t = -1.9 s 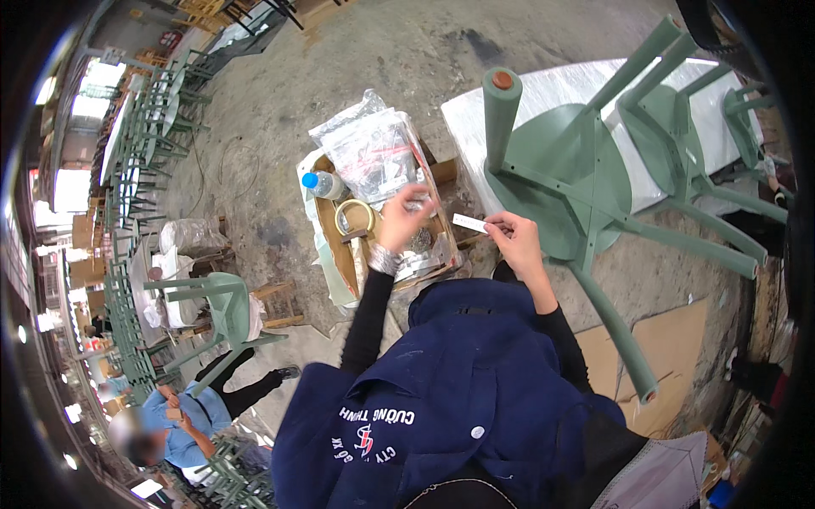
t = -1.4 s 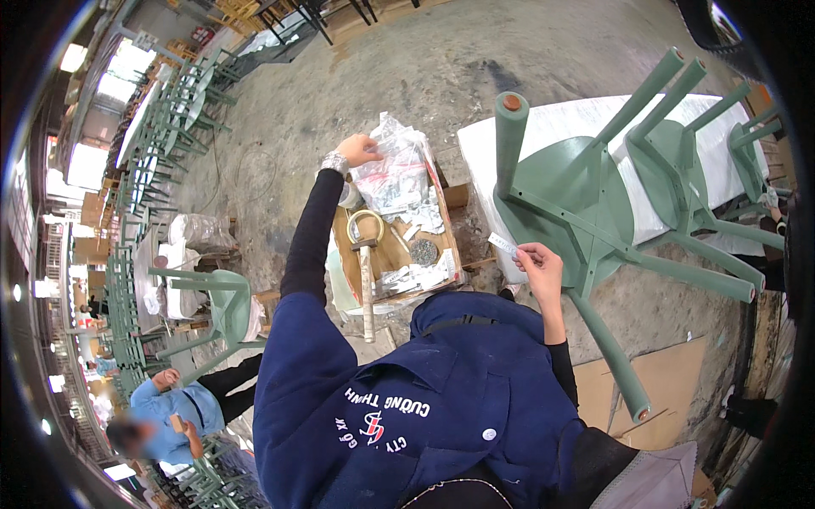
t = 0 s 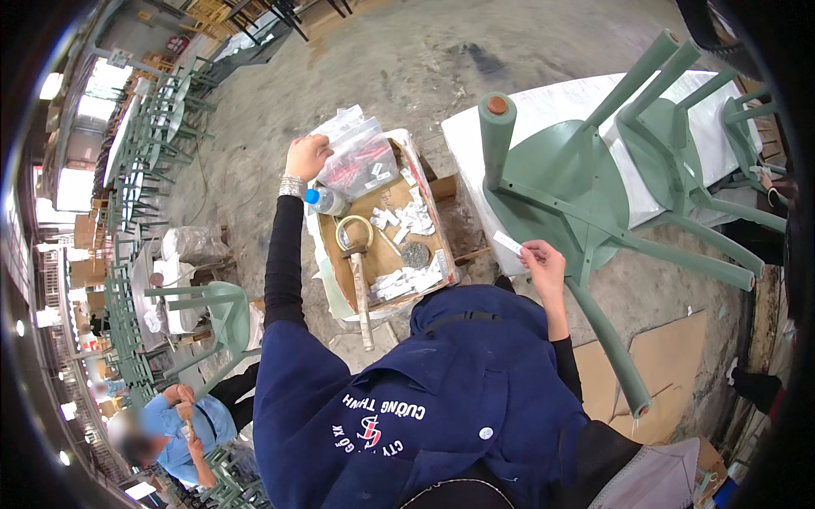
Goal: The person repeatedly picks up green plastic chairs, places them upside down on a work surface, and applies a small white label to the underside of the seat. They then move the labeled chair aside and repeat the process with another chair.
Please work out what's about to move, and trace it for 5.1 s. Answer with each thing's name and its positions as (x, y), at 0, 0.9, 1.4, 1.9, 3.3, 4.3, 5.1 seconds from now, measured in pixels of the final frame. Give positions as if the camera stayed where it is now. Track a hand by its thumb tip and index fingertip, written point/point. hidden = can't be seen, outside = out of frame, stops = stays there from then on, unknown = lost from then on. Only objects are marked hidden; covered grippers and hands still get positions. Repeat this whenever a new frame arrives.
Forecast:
small white label: (508, 243) (521, 240) (507, 235) (513, 234) (508, 236) (507, 236) (492, 237)
clear plastic zip bags: (354, 155) (348, 142) (360, 168) (357, 176) (363, 183) (362, 168) (358, 166)
left hand: (331, 153)/(325, 146) (328, 136)/(332, 128) (336, 154)/(334, 142) (322, 153)/(325, 146) (347, 162)/(356, 151) (346, 173)/(346, 172) (412, 223)/(388, 210)
right hand: (525, 251)/(524, 248) (534, 248)/(534, 247) (525, 243)/(525, 238) (525, 242)/(527, 238) (521, 245)/(523, 241) (523, 241)/(522, 239) (508, 241)/(508, 240)

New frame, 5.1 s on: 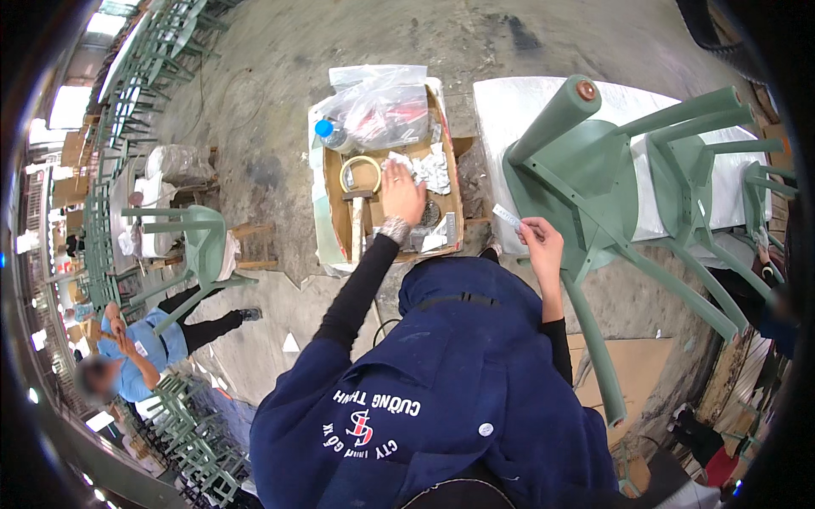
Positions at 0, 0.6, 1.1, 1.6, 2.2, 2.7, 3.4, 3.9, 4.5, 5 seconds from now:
small white label: (507, 216) (483, 219) (469, 222) (461, 228) (460, 226) (457, 234) (349, 233) (482, 229) (604, 224) (607, 225)
wooden-handled hammer: (358, 223) (358, 223) (358, 223) (358, 223) (358, 223) (358, 223) (362, 239) (450, 267) (608, 264) (602, 255)
left hand: (423, 183)/(399, 163) (439, 218)/(436, 204) (427, 220)/(421, 212) (427, 209)/(423, 203) (435, 221)/(433, 211) (442, 238)/(437, 231) (336, 246)/(331, 241) (462, 227)/(461, 218) (591, 222)/(589, 217) (594, 224)/(593, 221)
right hand: (523, 225)/(521, 224) (503, 223)/(501, 220) (490, 223)/(487, 221) (483, 229)/(480, 228) (481, 228)/(479, 224) (478, 234)/(475, 231) (365, 253)/(379, 242) (442, 299)/(451, 280) (587, 265)/(582, 273) (582, 259)/(581, 268)

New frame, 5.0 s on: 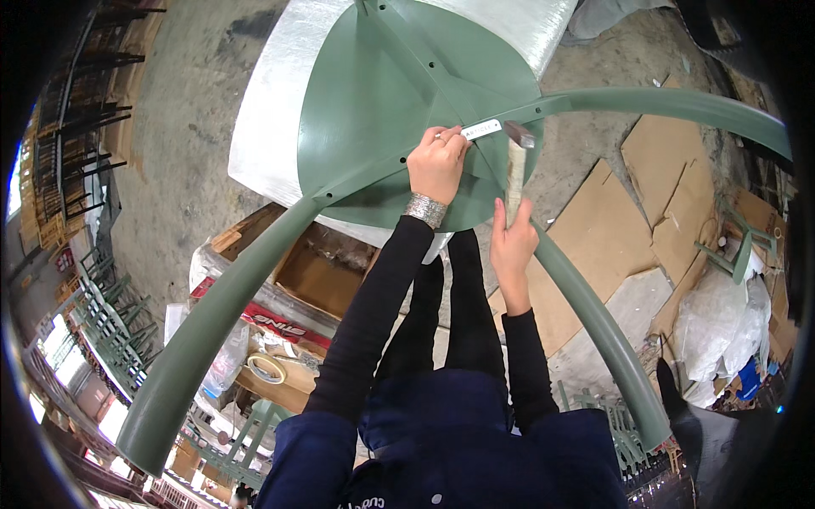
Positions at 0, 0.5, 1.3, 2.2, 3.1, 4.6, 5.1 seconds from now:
wooden-handled hammer: (516, 172) (528, 170) (554, 258) (529, 162) (600, 269) hidden hidden
left hand: (468, 143)/(461, 145) (467, 144)/(459, 142) (462, 181)/(420, 111) (461, 136)/(401, 110) (473, 246)/(451, 234) (713, 52)/(702, 44) unknown
right hand: (498, 200)/(510, 206) (507, 203)/(518, 206) (489, 227)/(501, 224) (499, 197)/(514, 200) (591, 284)/(591, 284) (685, 158)/(683, 165) (727, 50)/(728, 55)

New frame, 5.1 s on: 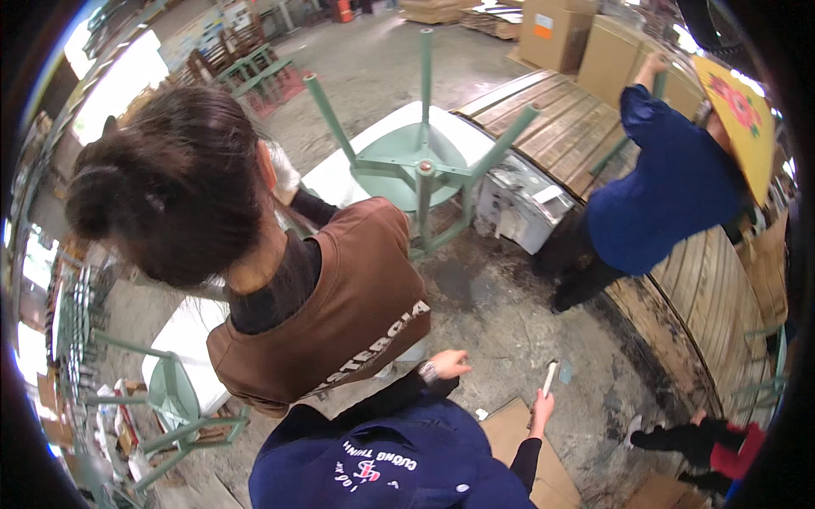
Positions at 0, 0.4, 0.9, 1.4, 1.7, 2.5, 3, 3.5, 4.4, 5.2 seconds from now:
wooden-handled hammer: (549, 379) (558, 315) (540, 205) (571, 121) (555, 115) (509, 118) (517, 114) (518, 157) (517, 201) (464, 336)
left hand: (470, 370)/(465, 359) (460, 319)/(449, 322) (419, 301)/(407, 306) (431, 275)/(425, 281) (447, 221)/(447, 227) (455, 269)/(458, 275) (456, 264)/(457, 271) (460, 261)/(462, 267) (492, 280)/(490, 288) (484, 385)/(481, 385)
right hand: (539, 389)/(539, 396) (556, 329)/(563, 332) (536, 198)/(544, 198) (552, 112)/(553, 114) (542, 120)/(545, 122) (511, 123)/(513, 125) (504, 113)/(516, 120) (510, 154)/(519, 165) (516, 206)/(517, 205) (474, 347)/(459, 341)

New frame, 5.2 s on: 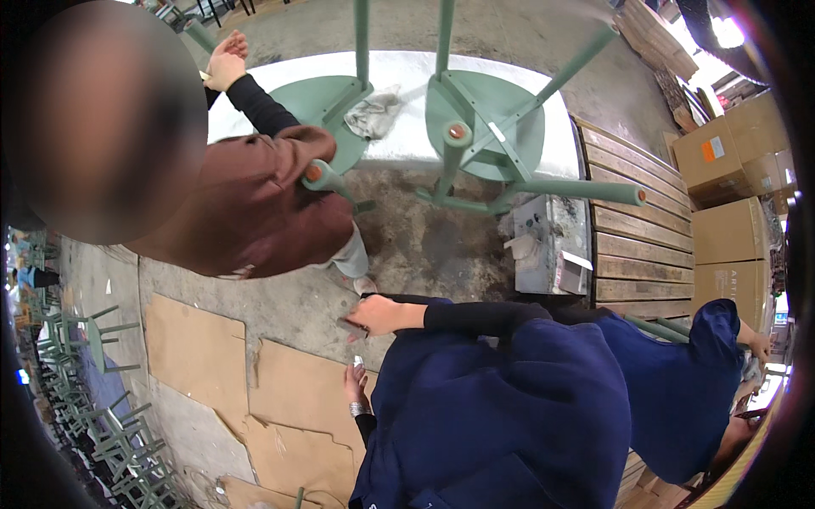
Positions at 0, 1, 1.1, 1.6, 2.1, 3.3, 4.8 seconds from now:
wooden-handled hammer: (357, 324) (207, 321) (182, 323) (145, 314) (113, 271) (119, 219) hidden
green chair: hidden (137, 163) (137, 163) (137, 163) (137, 163) (153, 147) hidden
left hand: (351, 367)/(352, 363) (201, 306)/(205, 312) (176, 308)/(179, 315) (143, 302)/(146, 308) (108, 263)/(112, 267) (109, 202)/(114, 201) (150, 337)/(155, 339)
right hand: (353, 343)/(351, 323) (196, 307)/(198, 294) (170, 292)/(173, 286) (133, 241)/(136, 237) (109, 205)/(105, 190) (143, 190)/(145, 190) (132, 254)/(135, 254)

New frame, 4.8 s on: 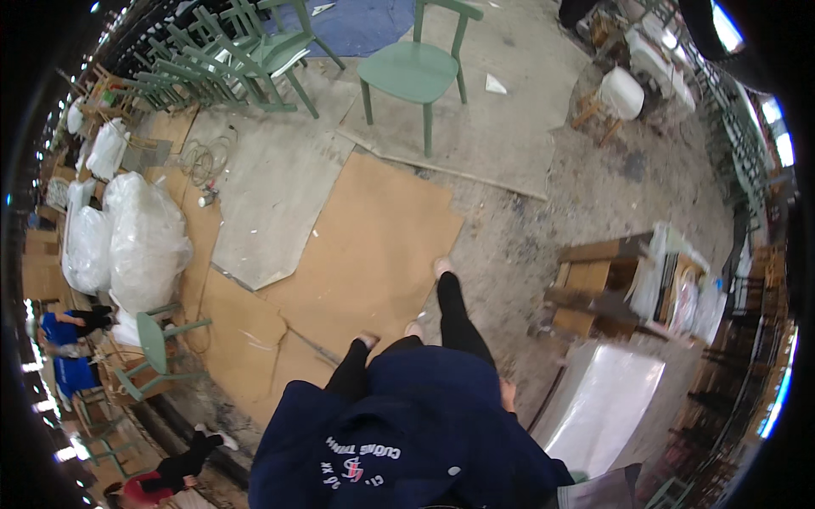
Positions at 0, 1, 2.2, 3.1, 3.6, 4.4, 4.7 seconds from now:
wooden-handled hammer: hidden (316, 222) (267, 132) (304, 68) (307, 82) (312, 103) (308, 109)
green chair: (409, 71) (409, 71) (402, 69) (360, 97) (358, 102) (350, 144) (345, 144)
left hand: (380, 344)/(377, 339) (321, 214)/(324, 222) (277, 123)/(274, 129) (318, 44)/(323, 50) (304, 39)/(307, 43) (321, 95)/(328, 93) (331, 95)/(323, 99)
right hand: (500, 376)/(497, 376) (437, 176)/(443, 180) (445, 15)/(447, 17) (359, 50)/(365, 41) (353, 72)/(362, 62) (311, 145)/(324, 123) (346, 115)/(364, 115)

